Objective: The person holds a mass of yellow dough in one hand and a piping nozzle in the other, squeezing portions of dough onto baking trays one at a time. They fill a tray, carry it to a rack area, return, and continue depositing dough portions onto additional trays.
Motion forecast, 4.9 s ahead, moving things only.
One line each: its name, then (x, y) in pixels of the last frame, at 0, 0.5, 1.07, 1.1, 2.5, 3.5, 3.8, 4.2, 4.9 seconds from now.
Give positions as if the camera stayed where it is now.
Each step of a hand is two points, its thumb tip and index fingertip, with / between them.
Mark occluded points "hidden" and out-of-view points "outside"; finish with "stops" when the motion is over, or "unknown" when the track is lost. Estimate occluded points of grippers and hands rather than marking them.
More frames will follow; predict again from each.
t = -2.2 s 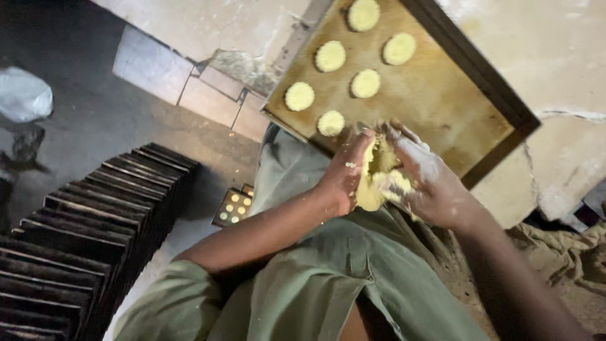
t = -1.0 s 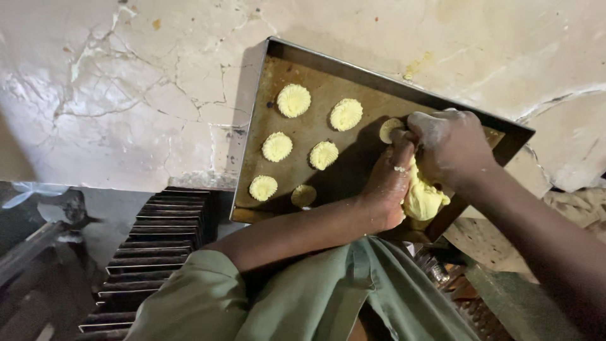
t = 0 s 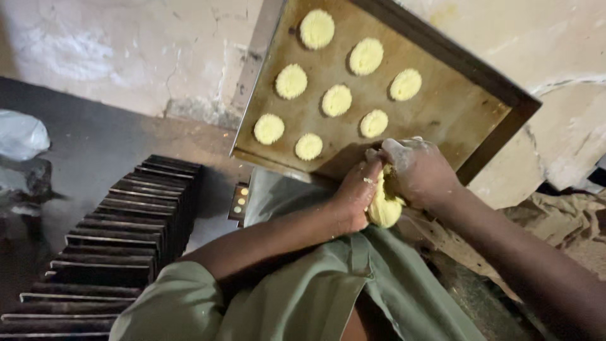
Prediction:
metal piping nozzle: (376, 155) (360, 160) hidden hidden (435, 122) (403, 173) (385, 172) (393, 192) (441, 171)
lump of yellow dough: (383, 201) (379, 208) (412, 240) (415, 243) (449, 170) (405, 210) (393, 209) (400, 225) (437, 204)
left hand: (383, 157)/(394, 162) (362, 164)/(379, 163) (425, 195)/(447, 207) (428, 198)/(449, 213) (443, 130)/(452, 135) (407, 175)/(415, 184) (390, 177)/(400, 183) (395, 187)/(406, 187) (450, 181)/(445, 180)
right hand: (391, 177)/(387, 158) (367, 168)/(370, 163) (406, 235)/(423, 158) (411, 234)/(432, 159) (438, 129)/(448, 127) (417, 193)/(416, 172) (402, 187)/(403, 176) (406, 210)/(406, 191) (456, 196)/(461, 173)

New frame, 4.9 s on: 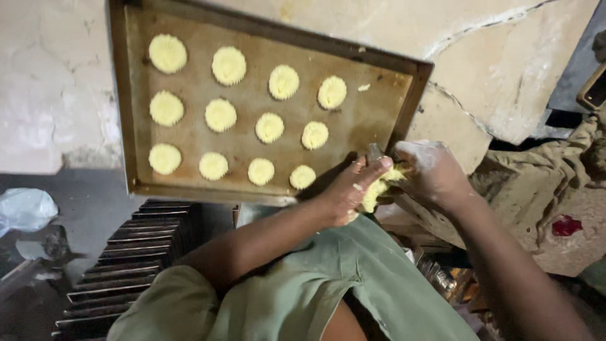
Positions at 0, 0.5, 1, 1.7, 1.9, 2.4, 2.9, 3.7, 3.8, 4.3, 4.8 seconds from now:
metal piping nozzle: (375, 153) (383, 117) (386, 145) (366, 152) (370, 164) (360, 168) (361, 174) (352, 166) (324, 149) (277, 110) (302, 130)
lump of yellow dough: (379, 188) (397, 163) (393, 180) (384, 194) (383, 198) (379, 202) (377, 198) (346, 195) (327, 178) (289, 141) (301, 161)
left hand: (381, 161)/(387, 161) (392, 125)/(405, 132) (389, 153)/(394, 165) (374, 161)/(386, 166) (376, 169)/(381, 180) (363, 169)/(374, 177) (357, 174)/(374, 171) (343, 165)/(362, 168) (315, 151)/(337, 153) (271, 121)/(291, 116) (297, 135)/(319, 135)
right hand: (396, 175)/(393, 151) (403, 129)/(400, 115) (405, 163)/(399, 152) (372, 161)/(384, 154) (391, 192)/(384, 173) (378, 182)/(372, 171) (386, 204)/(373, 175) (375, 210)/(440, 149) (354, 190)/(400, 132) (330, 72)/(329, 58) (332, 138)/(358, 118)

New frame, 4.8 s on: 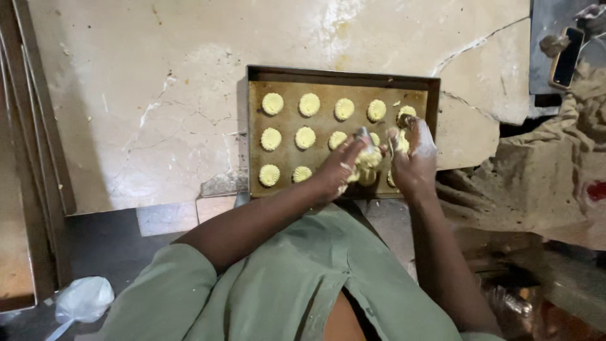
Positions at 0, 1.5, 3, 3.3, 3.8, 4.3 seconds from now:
metal baking tray: (341, 134) (304, 136) (307, 245) (299, 286) (312, 290) (312, 290)
metal piping nozzle: (364, 138) (364, 161) (378, 235) hidden hidden hidden
lump of yellow dough: (366, 161) (373, 182) (360, 246) (340, 218) (348, 228) (383, 215)
left hand: (364, 140)/(374, 142) (376, 166)/(381, 165) (376, 231)/(369, 240) (357, 208)/(344, 214) (367, 216)/(350, 225) (397, 199)/(394, 223)
right hand: (390, 133)/(404, 118) (387, 112)/(401, 63) (329, 294)/(323, 290) (339, 311)/(332, 312) (357, 281)/(352, 284) (373, 227)/(369, 227)

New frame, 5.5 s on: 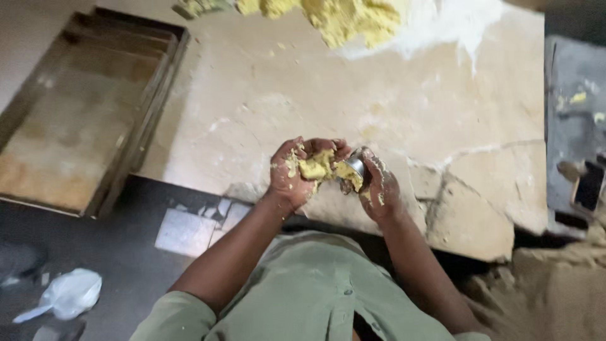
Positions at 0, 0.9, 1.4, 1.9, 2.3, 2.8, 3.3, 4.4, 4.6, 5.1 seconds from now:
metal baking tray: (76, 128) (76, 128) (76, 128) (76, 128) (76, 128) (76, 128) (76, 128) (103, 141) (79, 110) (249, 127)
metal piping nozzle: (354, 169) (266, 108) (304, 96) (355, 127) (327, 149) (265, 146) (245, 150) (180, 189) (188, 187) (260, 204)
lump of yellow dough: (320, 167) (250, 127) (296, 107) (347, 137) (325, 165) (264, 157) (242, 163) (190, 197) (199, 194) (270, 217)
left hand: (297, 139)/(327, 147) (199, 82)/(248, 54) (189, 68)/(235, 29) (294, 98)/(298, 46) (282, 124)/(275, 76) (226, 129)/(255, 104) (189, 116)/(227, 104) (173, 189)/(199, 186) (184, 192)/(202, 183) (262, 214)/(271, 197)
right hand: (371, 155)/(358, 155) (252, 104)/(260, 113) (309, 79)/(304, 89) (351, 113)/(351, 122) (323, 137)/(326, 143) (274, 132)/(267, 132) (249, 151)/(250, 137) (160, 61)/(170, 54) (140, 32)/(143, 24) (351, 150)/(350, 147)

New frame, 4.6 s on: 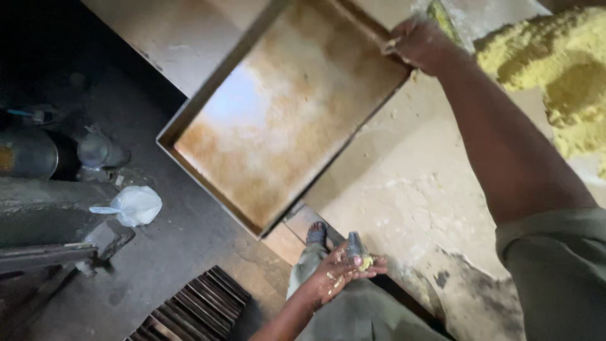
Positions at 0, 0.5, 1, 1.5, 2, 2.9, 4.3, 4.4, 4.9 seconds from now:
metal baking tray: (284, 109) (425, 197) (512, 314) stops
metal piping nozzle: (355, 246) (437, 322) (500, 332) (483, 313) (482, 268) (472, 287) (444, 310) (442, 309) outside
lump of yellow dough: (365, 262) outside outside (483, 326) (497, 289) (484, 305) outside outside outside
left hand: (359, 259)/(364, 244) outside/(442, 310) (501, 323)/(503, 334) (478, 311)/(485, 317) (487, 266)/(493, 270) (476, 287)/(485, 294) (447, 307)/(458, 312) (446, 311)/(457, 315) outside
right hand: (383, 54)/(388, 45) (517, 274)/(510, 266) outside (493, 333)/(501, 314) (489, 269)/(499, 267) (486, 296)/(479, 287) (444, 310)/(449, 306) (441, 314)/(448, 308) outside/(513, 318)

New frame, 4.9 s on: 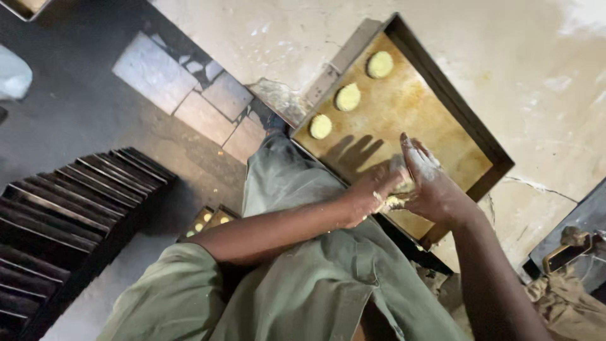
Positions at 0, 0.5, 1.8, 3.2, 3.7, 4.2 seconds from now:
metal piping nozzle: (400, 175) (414, 233) (316, 78) (264, 73) (292, 41) (167, 40)
lump of yellow dough: (396, 197) (415, 254) (300, 89) hidden (296, 70) (176, 70)
left hand: (402, 176)/(401, 175) (420, 250)/(405, 226) (310, 64)/(304, 98) (278, 74)/(280, 92) (291, 42)/(297, 63) (164, 40)/(192, 50)
right hand: (393, 204)/(401, 139) (411, 252)/(443, 211) (349, 104)/(416, 53) unknown

